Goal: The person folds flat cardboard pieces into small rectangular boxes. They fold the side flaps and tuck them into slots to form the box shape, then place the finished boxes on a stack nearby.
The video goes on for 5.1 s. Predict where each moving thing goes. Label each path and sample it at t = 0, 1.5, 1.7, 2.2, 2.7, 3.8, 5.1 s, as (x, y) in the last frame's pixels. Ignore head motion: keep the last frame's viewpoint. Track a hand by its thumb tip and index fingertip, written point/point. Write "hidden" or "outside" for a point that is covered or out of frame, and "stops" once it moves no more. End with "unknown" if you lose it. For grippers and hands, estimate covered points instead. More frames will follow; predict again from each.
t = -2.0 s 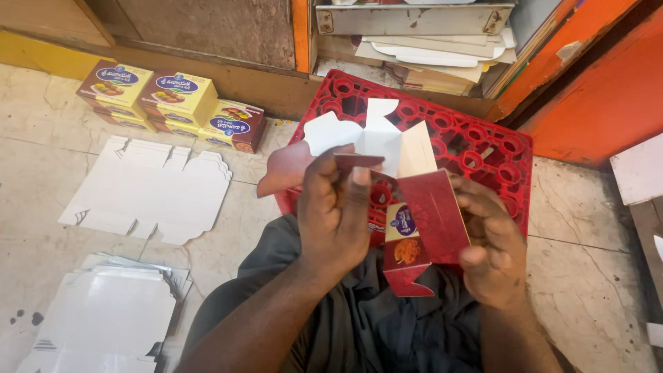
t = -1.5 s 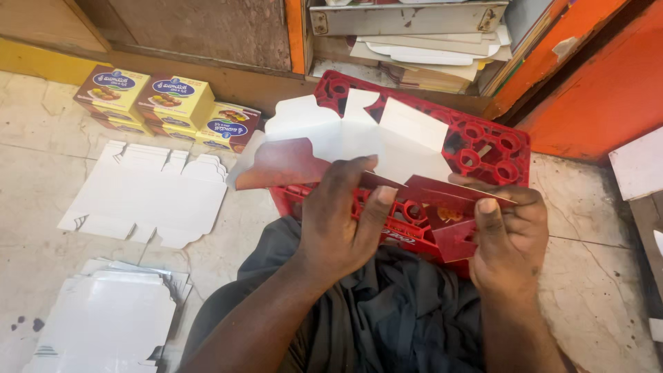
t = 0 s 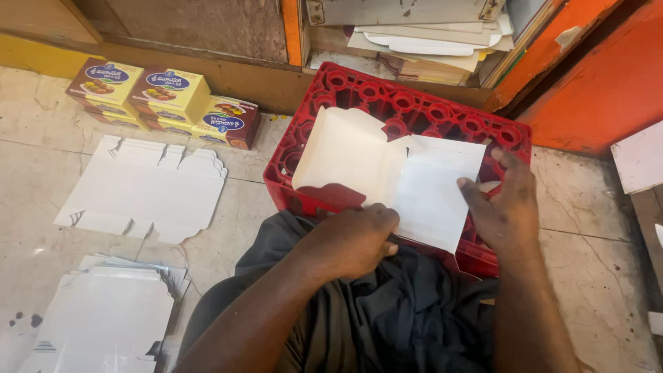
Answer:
yellow and maroon cardboard sweet box: (399, 186) (389, 238) (388, 246) (389, 251) (391, 251) (425, 128) (452, 140)
left hand: (395, 249)/(386, 232) (369, 168)/(366, 163) (386, 188)/(388, 183) (391, 192)/(393, 185) (391, 199)/(392, 195) (400, 214)/(409, 186) (391, 195)/(392, 172)
right hand: (464, 180)/(496, 154) (445, 197)/(440, 194) (442, 206)/(431, 201) (432, 210)/(436, 197) (434, 207)/(442, 197) (433, 192)/(446, 159) (434, 182)/(447, 166)

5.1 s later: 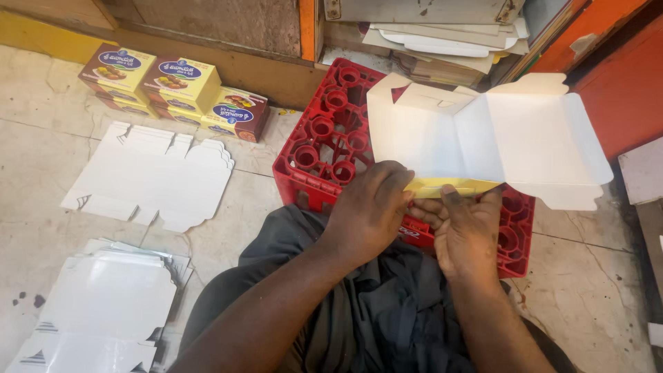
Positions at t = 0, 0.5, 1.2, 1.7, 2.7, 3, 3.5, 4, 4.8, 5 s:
yellow and maroon cardboard sweet box: (471, 143) (487, 143) (490, 138) (471, 133) (431, 151) (392, 124) (398, 128) (406, 126) (426, 129) (412, 128)
left hand: (405, 195)/(408, 172) (403, 207)/(409, 175) (404, 209)/(410, 184) (416, 217)/(412, 201) (398, 199)/(374, 151) (383, 170)/(362, 138) (395, 179)/(367, 148) (401, 185)/(369, 150) (407, 196)/(380, 152) (405, 193)/(375, 151)
right hand: (449, 185)/(462, 169) (444, 192)/(472, 178) (435, 196)/(466, 181) (432, 192)/(447, 170) (501, 173)/(471, 166) (464, 187)/(481, 162) (420, 195)/(429, 194) (428, 191)/(436, 191) (417, 199)/(424, 195) (417, 197)/(433, 183)

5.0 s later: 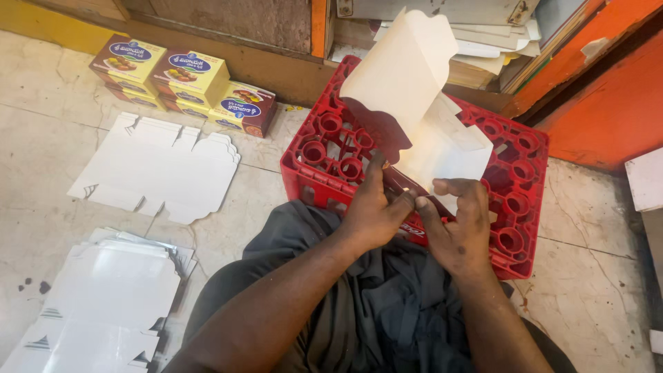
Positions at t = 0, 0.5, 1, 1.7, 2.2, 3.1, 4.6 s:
yellow and maroon cardboard sweet box: (420, 130) (407, 131) (393, 144) (441, 145) (433, 145) (422, 143) (419, 164)
left hand: (411, 194)/(381, 152) (414, 190)/(387, 154) (365, 137)/(350, 138) (415, 186)/(390, 129) (409, 202)/(420, 154) (416, 187)/(393, 154) (407, 200)/(402, 181)
right hand: (423, 199)/(439, 185) (425, 196)/(433, 191) (412, 210)/(420, 203) (443, 189)/(483, 155) (433, 203)/(474, 158) (425, 205)/(433, 191) (462, 185)/(466, 169)

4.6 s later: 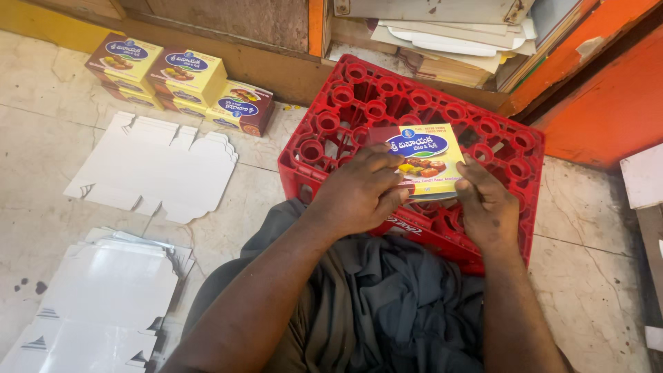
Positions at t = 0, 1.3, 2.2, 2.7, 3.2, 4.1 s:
yellow and maroon cardboard sweet box: (417, 161) (425, 150) (405, 173) (418, 163) (420, 164) (413, 163)
left hand: (405, 197)/(400, 178) (377, 166)/(376, 156) (403, 179)/(394, 134) (418, 190)/(402, 136) (409, 189)/(409, 146) (400, 181)/(391, 150)
right hand: (459, 181)/(464, 165) (454, 187)/(477, 146) (403, 221)/(441, 167) (409, 211)/(455, 152) (409, 213)/(459, 151) (450, 188)/(462, 153)

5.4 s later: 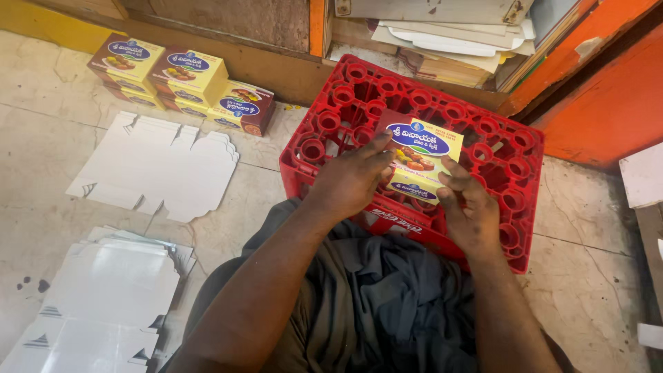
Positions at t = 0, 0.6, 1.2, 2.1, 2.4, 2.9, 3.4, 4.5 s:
yellow and maroon cardboard sweet box: (416, 157) (418, 151) (355, 87) (230, 89) (230, 88) (242, 85) stops
small stack of flat white box blanks: (155, 167) (155, 167) (155, 167) (155, 167) (155, 167) (142, 156) (138, 158) (49, 303)
left hand: (388, 177)/(393, 152) (389, 171)/(382, 134) (317, 104)/(285, 96) (246, 112)/(213, 102) (258, 123)/(241, 102) (233, 179)/(211, 168) (218, 171)/(214, 158) (154, 301)/(144, 298)
right hand: (435, 192)/(442, 180) (437, 190)/(457, 170) (397, 209)/(416, 173) (383, 220)/(393, 187) (382, 219)/(391, 186) (383, 217)/(392, 187) (382, 216)/(389, 184) (382, 211)/(390, 182)

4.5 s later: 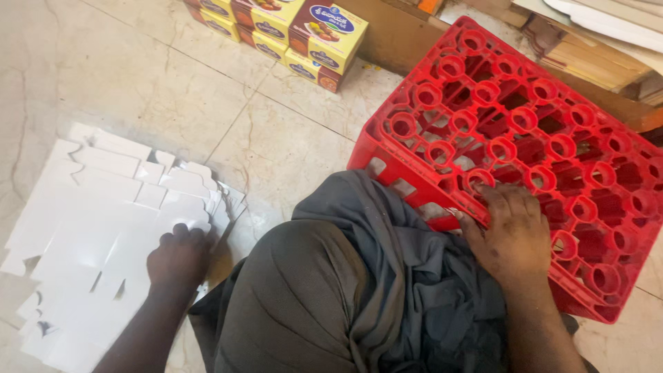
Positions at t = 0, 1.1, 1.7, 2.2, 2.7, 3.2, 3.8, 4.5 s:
small stack of flat white box blanks: (114, 228) (152, 224) stops
single flat white box blank: hidden (302, 105) (555, 161) (558, 149) (544, 134) (556, 136) stops
left hand: (204, 246)/(195, 240) (284, 180)/(280, 179) (486, 263)/(487, 249) (477, 211)/(470, 209) (487, 203)/(480, 199) (482, 241)/(492, 201) (491, 259)/(477, 214) (477, 225)/(470, 205)
right hand: (462, 218)/(482, 187) (480, 215)/(510, 185) (517, 234)/(534, 206) (508, 253)/(524, 221) (507, 231)/(522, 218) (471, 257)/(504, 210) (476, 266)/(519, 217) (468, 255)/(511, 219)

